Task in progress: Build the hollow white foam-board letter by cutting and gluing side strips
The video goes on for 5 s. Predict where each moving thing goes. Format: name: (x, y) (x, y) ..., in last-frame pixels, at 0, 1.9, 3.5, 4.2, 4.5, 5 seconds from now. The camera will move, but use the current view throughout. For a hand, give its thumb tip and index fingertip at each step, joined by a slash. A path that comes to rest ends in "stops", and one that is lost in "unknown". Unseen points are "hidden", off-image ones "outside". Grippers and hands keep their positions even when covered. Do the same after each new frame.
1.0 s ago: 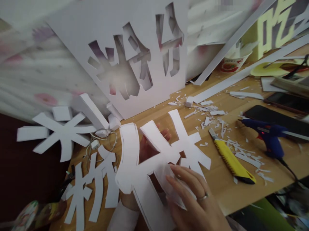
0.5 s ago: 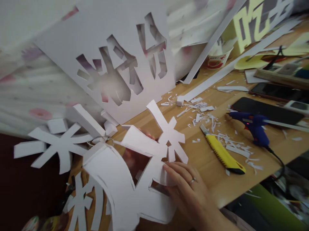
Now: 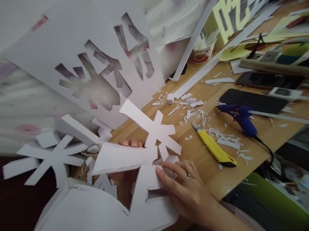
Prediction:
hollow white foam-board letter with side strips: (144, 169) (140, 173) (133, 175) (151, 173) (166, 172) (168, 170)
left hand: (106, 163)/(127, 144) (89, 181)/(120, 152) unknown
right hand: (174, 183)/(157, 171) (176, 189)/(156, 171) (152, 184)/(148, 169) unknown

